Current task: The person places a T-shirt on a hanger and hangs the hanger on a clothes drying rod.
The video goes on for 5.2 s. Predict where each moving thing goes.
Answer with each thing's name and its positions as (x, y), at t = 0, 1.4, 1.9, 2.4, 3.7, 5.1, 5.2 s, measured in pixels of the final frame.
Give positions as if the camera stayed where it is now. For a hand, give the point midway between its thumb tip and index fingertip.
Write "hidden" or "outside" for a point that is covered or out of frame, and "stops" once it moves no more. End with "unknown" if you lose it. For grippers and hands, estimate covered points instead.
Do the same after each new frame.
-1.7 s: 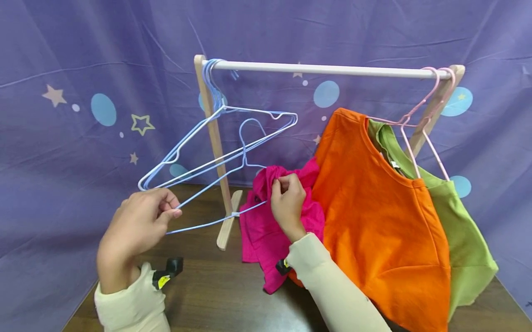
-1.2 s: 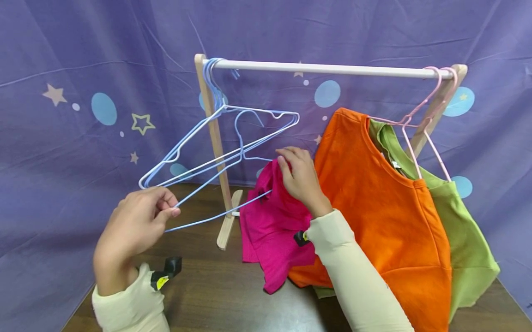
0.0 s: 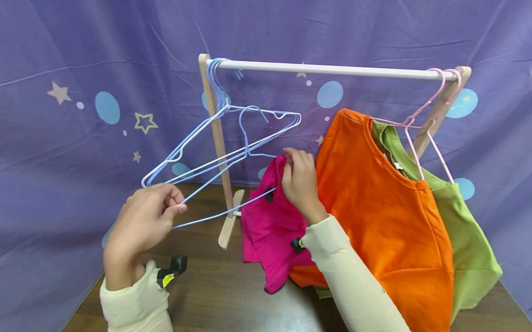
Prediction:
magenta T-shirt: (275, 224) (276, 226) (276, 226) (276, 226) (281, 228) (285, 228) (286, 229)
blue wire hanger: (245, 169) (259, 172) (261, 173) (273, 170) (289, 170) (297, 165) (297, 165)
left hand: (177, 206) (191, 206) (192, 202) (201, 186) (259, 211) (269, 208) (269, 213)
right hand: (279, 156) (271, 160) (268, 162) (278, 161) (297, 169) (308, 166) (308, 166)

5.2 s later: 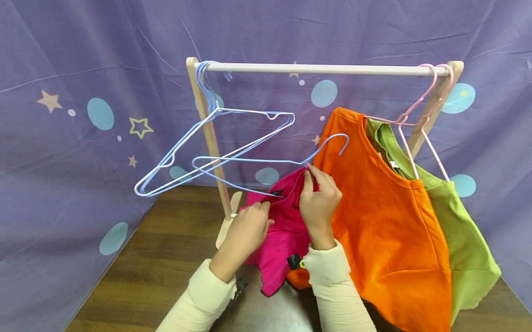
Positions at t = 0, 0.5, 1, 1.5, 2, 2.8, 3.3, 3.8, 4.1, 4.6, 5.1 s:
magenta T-shirt: (281, 231) (284, 235) (271, 233) (252, 221) (246, 222) (246, 227) (249, 227) (247, 227) (250, 228) (248, 225) (251, 227)
left hand: (264, 215) (269, 224) (250, 208) (221, 190) (205, 185) (212, 196) (225, 195) (210, 194) (213, 205) (215, 197) (221, 203)
right hand: (302, 167) (304, 166) (304, 166) (306, 175) (307, 174) (298, 177) (292, 177) (298, 174) stops

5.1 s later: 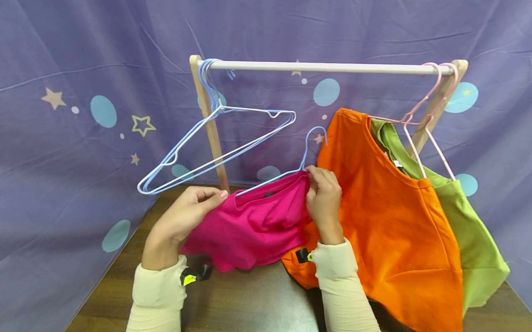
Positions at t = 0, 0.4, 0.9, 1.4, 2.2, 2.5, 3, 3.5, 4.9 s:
blue wire hanger: (299, 171) (298, 171) (295, 169) (291, 170) (294, 169) (293, 169) (294, 167) (285, 171) (264, 168)
left hand: (223, 201) (223, 204) (210, 184) (220, 178) (211, 184) (213, 190) (216, 180) (226, 180) (220, 180)
right hand: (304, 172) (303, 172) (299, 170) (294, 172) (297, 169) (297, 170) (296, 169) (288, 171) (285, 173)

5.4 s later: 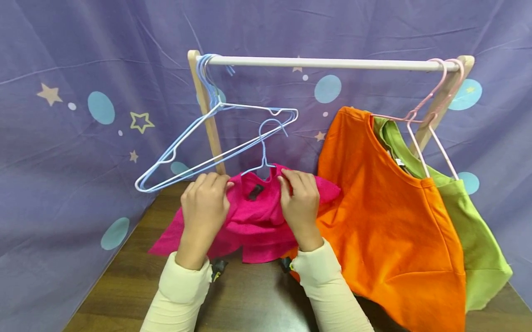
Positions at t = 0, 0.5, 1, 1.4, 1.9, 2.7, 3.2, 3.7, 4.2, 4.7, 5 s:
blue wire hanger: (264, 166) (254, 161) (251, 161) (257, 165) (260, 165) (271, 174) (281, 169) (287, 167) (292, 164) (277, 169) (272, 165)
left hand: (221, 180) (212, 177) (209, 177) (214, 180) (217, 179) (225, 187) (217, 187) (207, 186) (198, 184) (219, 182) (213, 179)
right hand: (276, 172) (302, 170) (309, 171) (299, 168) (293, 172) (279, 175) (288, 171) (293, 169) (297, 167) (285, 170) (284, 169)

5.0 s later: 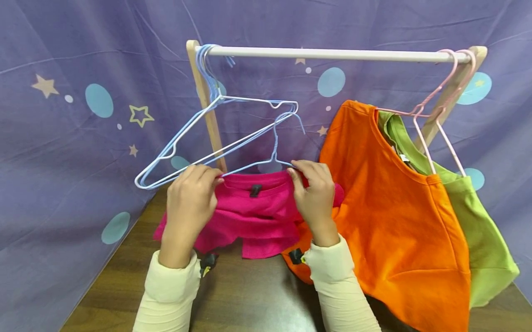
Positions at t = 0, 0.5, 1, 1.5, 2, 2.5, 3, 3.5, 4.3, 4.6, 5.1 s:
magenta T-shirt: (254, 213) (251, 209) (249, 206) (254, 211) (254, 213) (252, 214) (249, 213) (249, 210) (277, 200) (287, 193) (305, 189)
blue wire hanger: (274, 160) (265, 155) (258, 152) (271, 158) (275, 159) (274, 159) (274, 156) (271, 149) (291, 118) (301, 105) (319, 92)
left hand: (213, 175) (206, 174) (203, 173) (215, 177) (220, 178) (220, 178) (221, 179) (220, 182) (233, 183) (230, 184) (215, 179)
right hand: (285, 165) (296, 164) (312, 167) (294, 165) (275, 166) (261, 159) (260, 153) (256, 150) (275, 122) (284, 111) (303, 99)

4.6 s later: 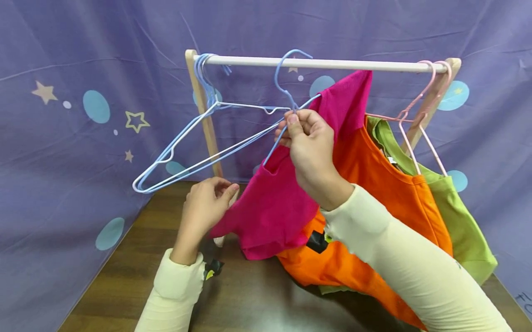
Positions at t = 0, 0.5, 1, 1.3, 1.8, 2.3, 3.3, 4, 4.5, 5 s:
magenta T-shirt: (283, 194) (300, 189) (311, 185) (317, 180) (336, 189) (352, 194) (362, 212) (367, 212) (368, 212) (358, 220)
blue wire hanger: (295, 111) (311, 98) (343, 98) (363, 99) (392, 94) (396, 96) (394, 118) (397, 111) (405, 99) (394, 115)
left hand: (227, 186) (211, 183) (217, 180) (218, 184) stops
right hand: (279, 116) (297, 105) (327, 104) (349, 104) (377, 99) (386, 103) (386, 132) (393, 132) (375, 131) (343, 146)

